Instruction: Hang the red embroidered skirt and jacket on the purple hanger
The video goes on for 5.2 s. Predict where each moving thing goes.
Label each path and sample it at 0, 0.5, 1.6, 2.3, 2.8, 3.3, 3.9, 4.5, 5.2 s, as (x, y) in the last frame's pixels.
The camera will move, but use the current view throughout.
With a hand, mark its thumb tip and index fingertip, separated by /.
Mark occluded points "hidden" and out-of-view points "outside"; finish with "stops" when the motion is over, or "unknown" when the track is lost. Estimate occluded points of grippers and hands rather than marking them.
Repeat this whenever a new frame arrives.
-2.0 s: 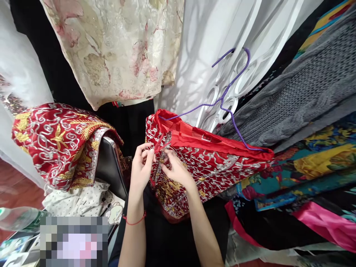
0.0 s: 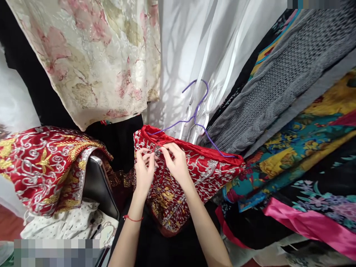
red embroidered skirt: (178, 184) (183, 175) (182, 169) (180, 161) (186, 161) (186, 159) (188, 162) (186, 156) (179, 166)
left hand: (156, 155)/(152, 153) (144, 145)/(147, 146) (138, 128)/(139, 130) (146, 123)/(145, 126) (142, 125)/(141, 129) (141, 128)/(141, 132) (145, 132)/(144, 134) (145, 125)/(144, 126) (148, 145)/(148, 143)
right hand: (164, 148)/(160, 151) (162, 152)/(159, 153) (173, 141)/(169, 141) (228, 155)/(224, 152) (226, 133)/(227, 138) (226, 137)/(227, 142) (236, 142)/(239, 147) (239, 134)/(236, 137) (212, 143)/(215, 153)

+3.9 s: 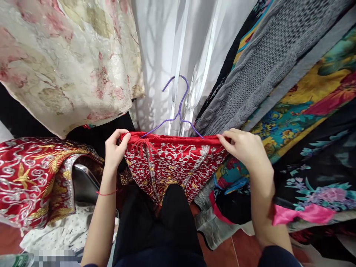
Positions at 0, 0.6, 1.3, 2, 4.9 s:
red embroidered skirt: (170, 165) (168, 159) (162, 169) (144, 173) (144, 173)
red and gold embroidered jacket: (39, 180) (39, 180) (39, 180) (39, 180) (117, 143)
left hand: (129, 135)/(129, 136) (128, 128)/(128, 128) (134, 147)/(134, 146) (102, 177)/(106, 175) (115, 113)/(116, 121)
right hand: (219, 136)/(222, 141) (222, 128)/(219, 131) (197, 139)/(201, 148) (93, 167)/(90, 164) (144, 109)/(142, 109)

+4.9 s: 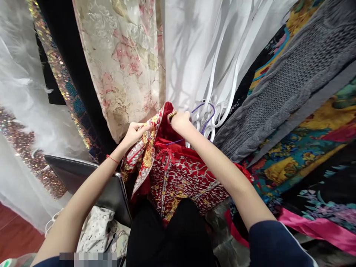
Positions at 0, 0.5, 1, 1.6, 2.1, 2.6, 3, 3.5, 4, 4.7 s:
red and gold embroidered jacket: (145, 152) (149, 166) (153, 165) (155, 170) (153, 166) (153, 168) (154, 174) (150, 189) (150, 191) (145, 180)
purple wire hanger: (203, 130) (204, 134) (204, 136) (205, 137) (204, 137) (200, 136) stops
left hand: (151, 127)/(148, 134) (160, 144)/(156, 150) (173, 140)/(173, 148) (174, 142)/(177, 148) (167, 139)/(165, 147) unknown
right hand: (171, 124)/(169, 124) (213, 136)/(205, 136) (201, 146)/(194, 151) (192, 146)/(185, 154) (201, 162)/(200, 163) (227, 154)/(226, 158) (226, 157)/(227, 161) (228, 163)/(221, 166) (230, 160)/(236, 165) (230, 157)/(235, 166)

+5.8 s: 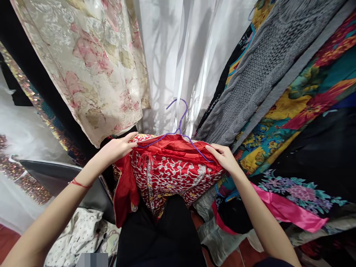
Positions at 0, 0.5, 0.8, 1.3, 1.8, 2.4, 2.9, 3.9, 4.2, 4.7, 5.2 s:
red embroidered skirt: (172, 175) (172, 175) (172, 175) (172, 175) (172, 175) (187, 187) (197, 180) (163, 210) stops
red and gold embroidered jacket: (127, 177) (127, 176) (126, 176) (133, 167) (134, 162) (150, 158) (159, 162) (167, 164) (174, 165) (174, 166) (174, 168)
left hand: (132, 149)/(136, 147) (127, 147)/(122, 139) (124, 145)/(115, 155) (123, 126)/(126, 127) unknown
right hand: (206, 147)/(211, 156) (206, 147)/(213, 156) (205, 149)/(209, 157) (209, 149)/(215, 158) (236, 142)/(234, 152) (238, 165)/(248, 180) (238, 175)/(245, 191) (226, 160)/(222, 158) (220, 147)/(220, 152) (212, 174)/(222, 166) (215, 156)/(211, 155)

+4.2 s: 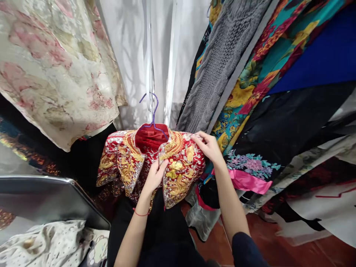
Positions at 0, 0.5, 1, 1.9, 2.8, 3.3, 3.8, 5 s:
red and gold embroidered jacket: (153, 159) (154, 161) (154, 162) (152, 162) (154, 159) (154, 163) (158, 159) (160, 156)
left hand: (167, 159)/(170, 158) (151, 160)/(149, 162) (123, 136)/(125, 135) (130, 145)/(117, 153) (150, 149)/(149, 153) (138, 177)/(140, 179) (138, 193)/(139, 193) (155, 198)/(153, 203)
right hand: (192, 136)/(193, 141) (188, 162)/(196, 154) (190, 145)/(187, 146) (172, 144)/(180, 142) (153, 148)/(154, 154) (164, 175)/(163, 177) (164, 189)/(162, 188) (155, 199)/(156, 198)

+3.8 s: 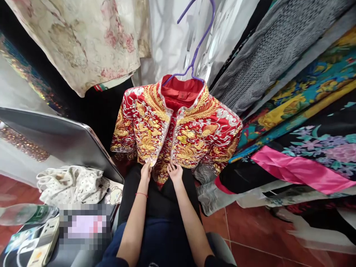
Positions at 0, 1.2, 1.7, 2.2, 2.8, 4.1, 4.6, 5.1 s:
red and gold embroidered jacket: (174, 130) (177, 126) (178, 123) (178, 120) (180, 119) (180, 121) (181, 122) (177, 127)
left hand: (149, 159)/(150, 158) (166, 166)/(163, 170) (165, 166)/(163, 171) (164, 166)/(160, 173) (165, 165)/(162, 172) (166, 169)/(164, 167) (167, 168)/(165, 167) (166, 167)/(159, 168)
right hand: (176, 160)/(173, 160) (166, 167)/(167, 167) (166, 168)/(167, 168) (165, 168)/(165, 167) (166, 167)/(167, 164) (165, 168)/(167, 171) (166, 162)/(167, 166) (170, 148)/(169, 149)

